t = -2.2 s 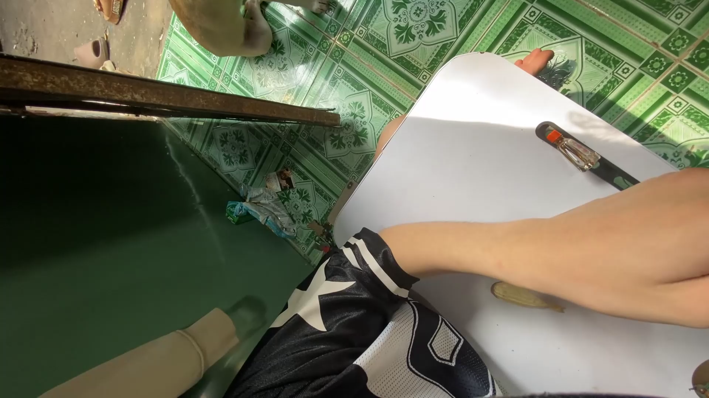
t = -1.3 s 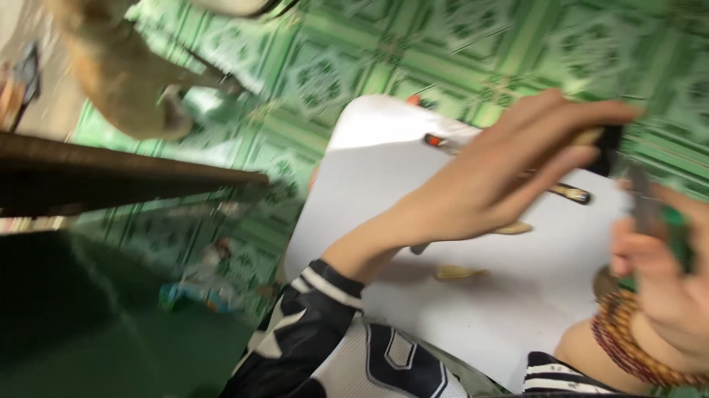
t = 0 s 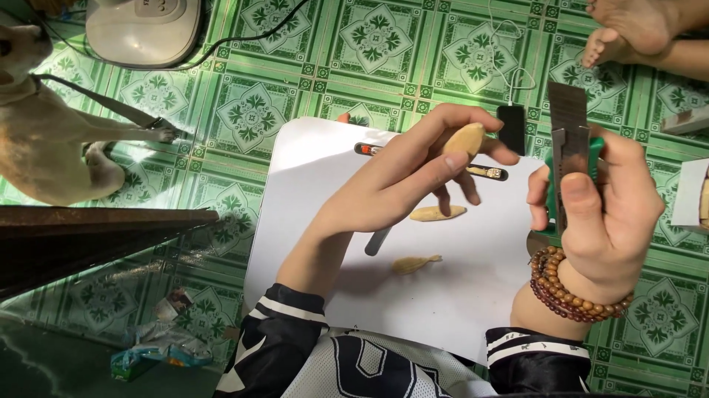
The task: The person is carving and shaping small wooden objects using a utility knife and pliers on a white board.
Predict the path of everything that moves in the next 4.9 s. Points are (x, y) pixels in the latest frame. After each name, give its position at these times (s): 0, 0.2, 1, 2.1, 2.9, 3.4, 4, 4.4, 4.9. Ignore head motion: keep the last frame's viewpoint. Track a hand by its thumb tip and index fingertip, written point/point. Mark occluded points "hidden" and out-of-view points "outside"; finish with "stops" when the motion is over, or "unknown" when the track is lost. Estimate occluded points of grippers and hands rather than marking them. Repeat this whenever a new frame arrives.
green utility knife: (573, 160) (571, 158) (592, 154) (544, 186) (529, 195) (530, 195) (541, 205) (538, 211) (535, 214)
small oval wooden piece: (462, 145) (465, 139) (457, 110) (465, 154) (462, 168) (460, 165) (466, 181) (466, 188) (464, 192)
left hand: (464, 152)/(494, 129) (462, 149)/(491, 131) (453, 129)/(474, 58) (457, 158)/(490, 146) (458, 177)/(472, 173) (458, 177)/(473, 169) (455, 182)/(492, 179) (454, 195)/(492, 185) (454, 199)/(494, 191)
right hand: (573, 176)/(574, 143) (571, 173)/(572, 140) (589, 170)/(586, 137) (527, 196)/(536, 158) (512, 204)/(521, 164) (513, 202)/(518, 165) (524, 214)/(530, 172) (518, 226)/(531, 183) (517, 227)/(526, 186)

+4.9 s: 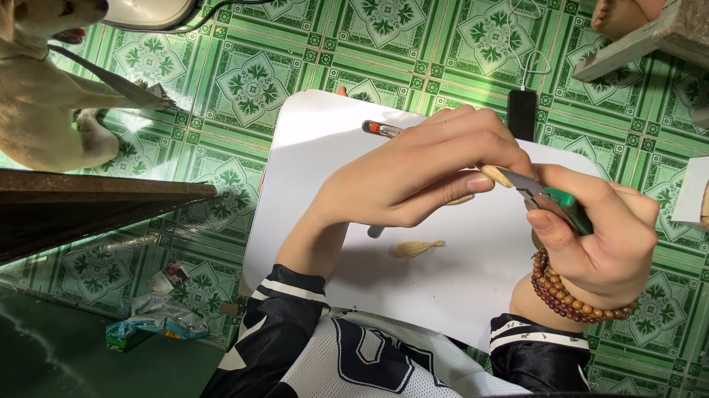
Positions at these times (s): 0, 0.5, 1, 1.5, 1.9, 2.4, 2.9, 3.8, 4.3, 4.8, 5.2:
green utility knife: (554, 203) (552, 202) (542, 191) (533, 178) (526, 175) (544, 156) (549, 195) (560, 191) (543, 175) (532, 163) (534, 164)
small oval wooden piece: (495, 175) (495, 176) (489, 160) (474, 138) (471, 143) (472, 136) (477, 132) (479, 121) (472, 119) (478, 125) (480, 125)
left hand: (486, 182)/(526, 176) (488, 183)/(522, 178) (483, 167)/(503, 163) (466, 144)/(489, 137) (469, 152)/(477, 150) (469, 150)/(483, 142) (482, 154)/(483, 128) (463, 128)/(462, 131) (470, 141)/(467, 116) (473, 144)/(466, 125) (472, 141)/(464, 127)
right hand: (535, 216)/(546, 174) (537, 212)/(547, 172) (527, 197)/(539, 165) (522, 188)/(531, 157) (517, 186)/(524, 155) (530, 168)/(530, 185) (548, 157)/(542, 187) (549, 218)/(542, 169) (546, 173)/(527, 204) (533, 181)/(557, 126) (538, 178)/(556, 120)

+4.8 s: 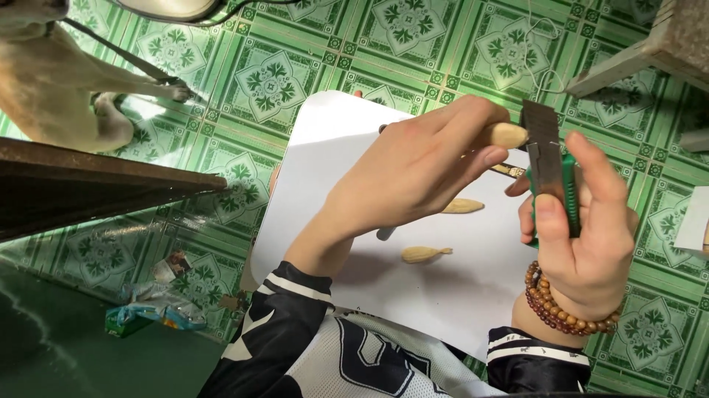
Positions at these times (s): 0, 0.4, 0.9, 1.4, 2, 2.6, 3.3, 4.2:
green utility knife: (549, 177) (552, 178) (550, 184) (555, 186) (560, 203) (548, 199) (549, 197) (538, 199)
small oval wooden piece: (504, 135) (506, 135) (510, 143) (511, 145) (516, 160) (514, 160) (520, 162) (510, 165)
left hand: (499, 153)/(491, 135) (499, 150)/(488, 136) (503, 157)/(508, 138) (505, 156)/(506, 140) (515, 181)/(541, 149) (525, 203)/(537, 147) (535, 206)/(525, 152) (528, 226)/(519, 169)
right hand: (549, 194)/(577, 143) (555, 191)/(576, 136) (544, 195)/(573, 140) (551, 198)/(581, 140) (546, 230)/(569, 158) (522, 221)/(559, 161) (530, 214)/(555, 157) (511, 216)/(548, 160)

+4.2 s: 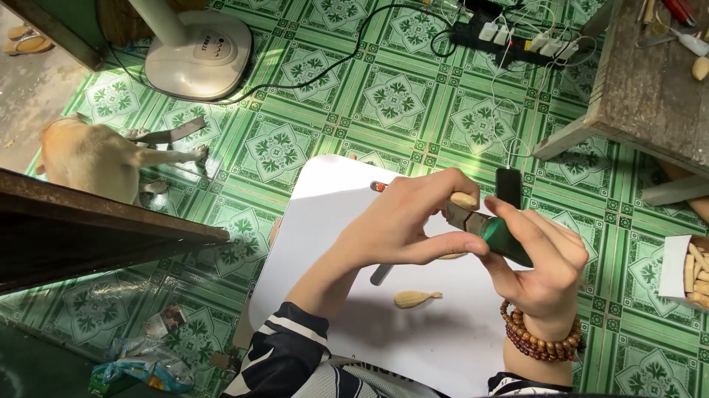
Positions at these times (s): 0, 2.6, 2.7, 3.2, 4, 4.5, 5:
green utility knife: (494, 232) hidden (537, 249) (503, 232) (502, 224) (508, 216) (517, 211)
small oval wooden piece: (463, 201) hidden (471, 213) (468, 202) (464, 195) (474, 184) (471, 192)
left hand: (481, 248)/(472, 205) (487, 260)/(486, 216) (481, 258)/(477, 217) (490, 249)/(467, 212) (487, 235)/(451, 202) (496, 227)/(469, 196) (497, 219)/(466, 204)
right hand: (474, 246)/(498, 201) (539, 277)/(537, 250) (526, 266)/(535, 228) (490, 250)/(512, 202) (491, 233)/(512, 194) (493, 225)/(513, 189) (501, 225)/(528, 184)

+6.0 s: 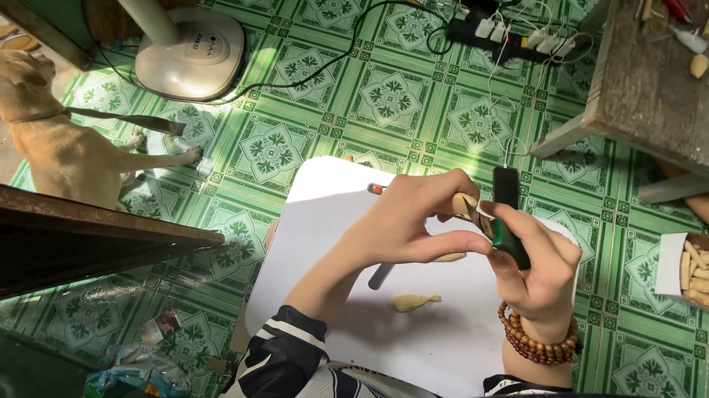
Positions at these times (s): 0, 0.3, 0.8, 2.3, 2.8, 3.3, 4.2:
green utility knife: (500, 232) (499, 233) (496, 234) (515, 240) (506, 246) (517, 240) (509, 238)
small oval wooden piece: (462, 203) (465, 206) (456, 213) (462, 226) (470, 224) (473, 221) (478, 216)
left hand: (485, 245)/(467, 212) (483, 249)/(468, 212) (485, 264)/(457, 225) (478, 266)/(462, 230) (493, 270)/(467, 224) (502, 263)/(469, 223) (503, 260)/(460, 216)
right hand: (494, 255)/(491, 210) (485, 250)/(498, 202) (487, 251)/(501, 203) (503, 251)/(520, 211) (501, 263)/(512, 215) (508, 259)/(521, 213) (495, 251)/(521, 208)

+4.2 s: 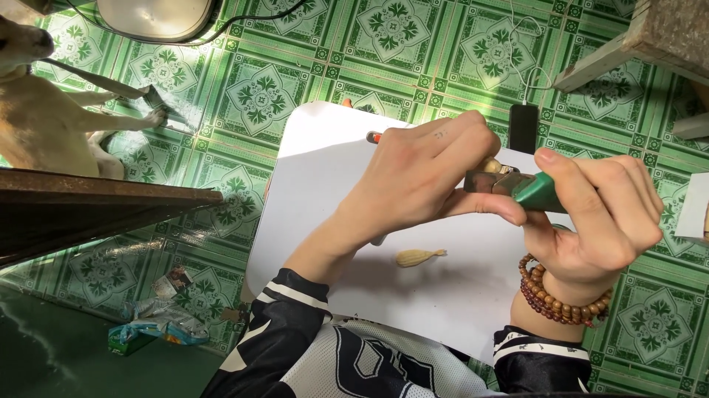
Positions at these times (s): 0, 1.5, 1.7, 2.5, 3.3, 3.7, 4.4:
green utility knife: (525, 189) (517, 201) (525, 193) (521, 194) (523, 199) (535, 189) (560, 198)
small oval wooden piece: (489, 166) (474, 186) (477, 183) (492, 171) (487, 174) (487, 172) (485, 168)
left hand: (517, 219)/(467, 166) (510, 235)/(477, 178) (511, 228)/(476, 180) (509, 230)/(486, 168) (508, 231)/(488, 172) (510, 217)/(484, 178) (506, 202)/(489, 163)
right hand: (507, 205)/(542, 152) (504, 223)/(524, 167) (510, 216)/(533, 157) (516, 216)/(534, 156) (515, 218)/(533, 159) (528, 207)/(555, 149) (566, 218)/(540, 167)

